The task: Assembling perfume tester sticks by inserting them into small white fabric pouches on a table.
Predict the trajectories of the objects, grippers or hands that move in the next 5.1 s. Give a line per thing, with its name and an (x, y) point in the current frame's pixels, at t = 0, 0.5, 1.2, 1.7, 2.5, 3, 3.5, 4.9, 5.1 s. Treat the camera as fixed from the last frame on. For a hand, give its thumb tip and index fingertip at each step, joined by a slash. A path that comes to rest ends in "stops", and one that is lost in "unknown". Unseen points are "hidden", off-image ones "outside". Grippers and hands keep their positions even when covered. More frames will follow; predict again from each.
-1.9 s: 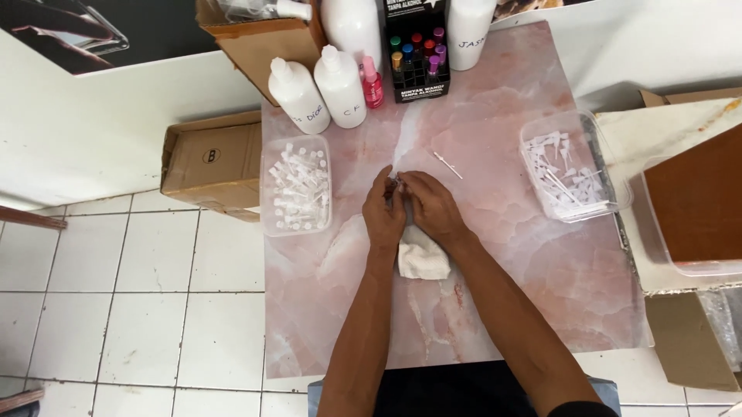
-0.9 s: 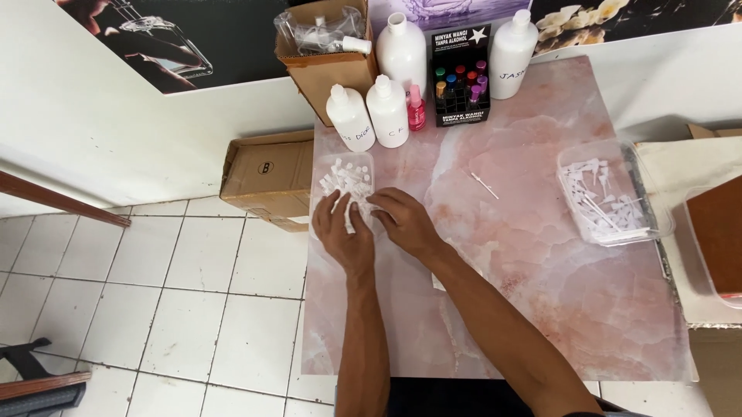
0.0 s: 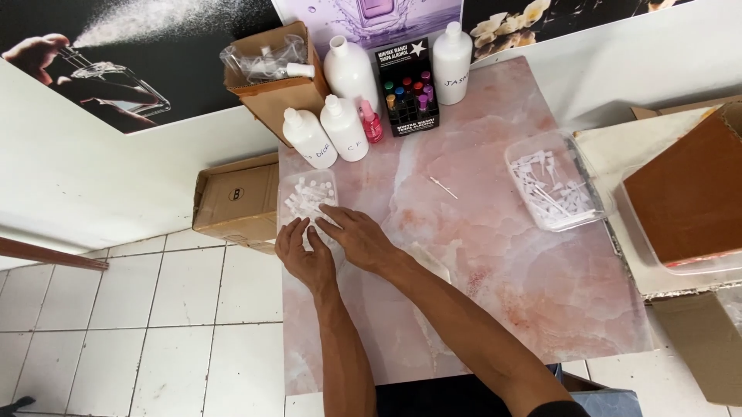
small white cloth: (429, 264) (429, 264) (429, 264) (429, 264) (429, 264) (429, 264) (429, 264) (435, 216) (404, 217)
small clear glass vial: hidden hidden hidden hidden hidden outside (471, 179) (398, 221) (397, 221)
left hand: (310, 228)/(307, 220) (391, 190)/(394, 182) outside outside outside outside (474, 176)/(466, 161) (410, 219)/(400, 208) (404, 219)/(402, 213)
right hand: (333, 229)/(311, 219) (424, 191)/(415, 185) outside outside (731, 186)/(736, 180) outside (473, 177)/(478, 168) (447, 208)/(439, 202) (410, 212)/(404, 209)

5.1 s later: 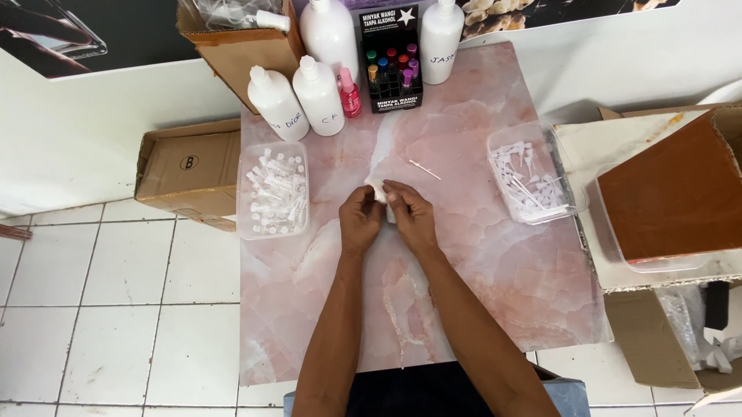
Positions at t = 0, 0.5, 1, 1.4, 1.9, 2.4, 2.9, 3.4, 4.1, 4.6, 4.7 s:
small white cloth: (381, 197) (388, 206) (390, 219) (409, 207) (385, 207) (390, 208) (383, 202) (380, 203) (383, 214) stops
small clear glass vial: (373, 200) (372, 200) (372, 199) (363, 193) (370, 195) (367, 196) (358, 193) (365, 196) (373, 200) hidden hidden
left hand: (381, 199)/(379, 192) (380, 196)/(387, 190) (377, 193)/(384, 191) (364, 199)/(373, 176) (375, 194)/(375, 184) (373, 195)/(370, 186) (364, 190)/(359, 184) (371, 193)/(368, 185) (383, 204)/(377, 192) (374, 200)/(374, 184) (370, 199)/(369, 185)
right hand: (389, 192)/(382, 187) (383, 206)/(397, 181) (379, 208)/(386, 193) (430, 181)/(432, 189) (384, 197)/(387, 177) (399, 185)/(394, 182) (389, 193)/(386, 191) (399, 190)/(384, 187) (386, 195)/(383, 193) (378, 199)/(375, 188) (379, 200)/(374, 187)

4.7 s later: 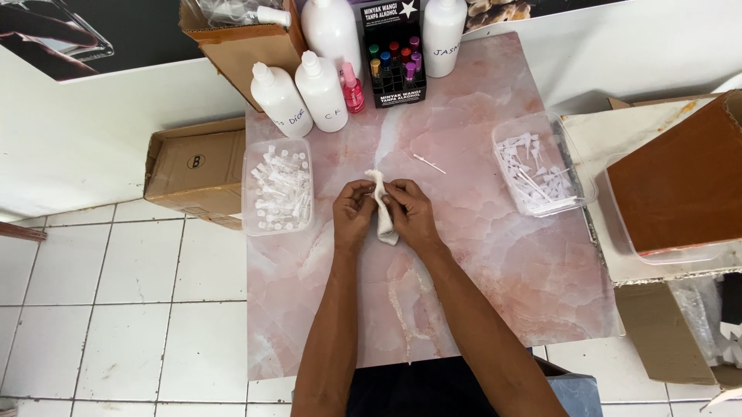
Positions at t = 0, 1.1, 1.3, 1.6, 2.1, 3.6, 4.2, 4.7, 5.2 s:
small white cloth: (384, 210) (391, 202) (390, 210) (392, 213) (385, 214) (386, 203) (388, 202) (391, 209) (442, 160)
left hand: (375, 194)/(373, 180) (377, 191)/(376, 193) (383, 196)/(382, 194) (381, 194)/(380, 191) (380, 194)/(376, 180) (383, 199)/(376, 182) (385, 199)/(384, 190) (370, 191)/(368, 181) (371, 192)/(370, 185)
right hand: (384, 196)/(378, 182) (398, 192)/(389, 187) (387, 200)/(386, 190) (389, 195)/(384, 189) (386, 198)/(382, 185) (386, 198)/(387, 197) (389, 200)/(386, 180) (393, 196)/(400, 200) (423, 170)/(431, 164)

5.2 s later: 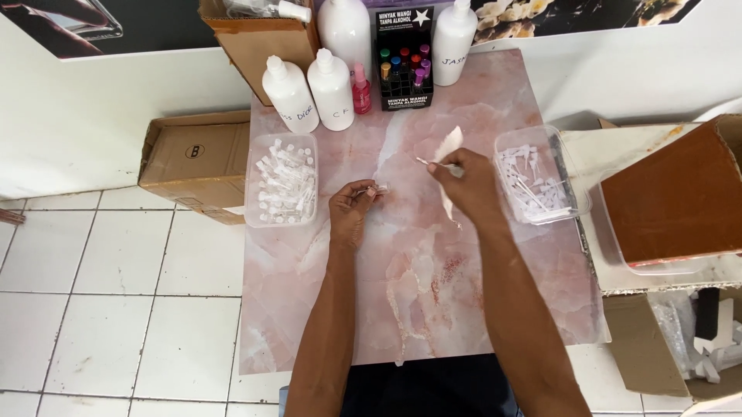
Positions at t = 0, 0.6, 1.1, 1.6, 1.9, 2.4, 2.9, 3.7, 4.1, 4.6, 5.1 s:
small white cloth: (448, 162) (381, 193) (384, 190) (390, 194) (391, 187) (392, 190) (400, 190) (397, 186) (396, 189) (394, 193) (392, 200)
small clear glass vial: (373, 190) hidden hidden hidden hidden (383, 193) (386, 198) (385, 195) (378, 192) stops
left hand: (375, 189)/(374, 182) (377, 188)/(377, 183) (385, 195)/(385, 191) (387, 194)/(389, 194) (387, 194)/(386, 187) (388, 192)/(392, 183) (393, 202)/(390, 188) (396, 201)/(388, 181) (387, 198)/(378, 182) (381, 194)/(382, 183) (380, 191)/(385, 194)
right hand: (429, 170)/(437, 165) (392, 194)/(388, 186) (388, 201)/(388, 187) (393, 194)/(394, 211) (389, 203)/(387, 194) (388, 201)/(390, 211) (401, 194)/(399, 197) (392, 195)/(386, 200) (388, 202)/(383, 191) (402, 197)/(387, 195) (388, 204)/(390, 194)

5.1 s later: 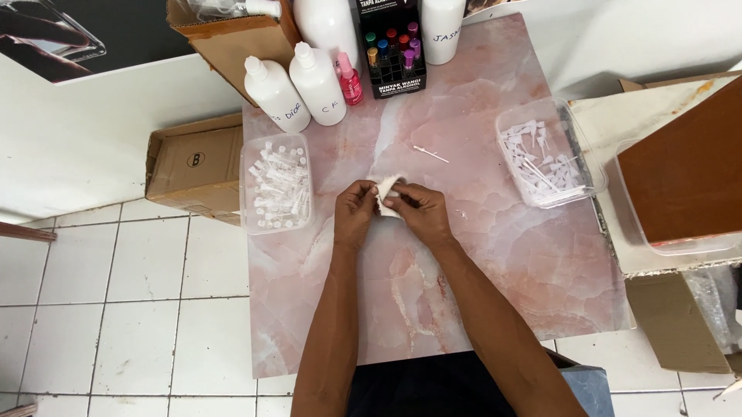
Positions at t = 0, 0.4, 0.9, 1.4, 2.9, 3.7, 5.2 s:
left hand: (375, 186)/(381, 189) (371, 182)/(377, 189) (378, 186)/(381, 185) (380, 193)/(385, 181) (394, 203)/(390, 181) (380, 186)/(382, 180) (399, 201)/(387, 193)

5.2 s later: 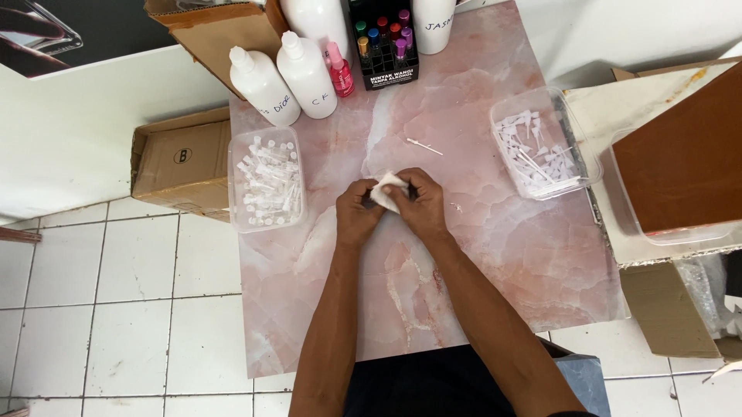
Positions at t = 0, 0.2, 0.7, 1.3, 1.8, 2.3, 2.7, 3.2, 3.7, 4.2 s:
small white cloth: (387, 191) (385, 192) (379, 192) (383, 193) (384, 188) (386, 184) (397, 175) (388, 162) (384, 198) (403, 206)
small clear glass vial: hidden hidden hidden (371, 184) (374, 185) (374, 171) (374, 160) (390, 177) (351, 164) (369, 164)
left hand: (393, 196)/(381, 187) (391, 197)/(383, 182) (374, 188)/(369, 168) (381, 189)/(376, 173) (380, 188)/(379, 169) (380, 178)/(374, 159) (378, 165)/(368, 149) (401, 180)/(395, 167) (349, 170)/(346, 162) (370, 170)/(363, 161)
right hand: (385, 186)/(391, 183) (383, 186)/(385, 181) (382, 189)/(378, 172) (385, 191)/(379, 184) (386, 183)/(381, 174) (385, 167)/(380, 164) (400, 159)/(400, 155) (397, 159)/(394, 154) (389, 185)/(378, 181) (431, 152)/(434, 137)

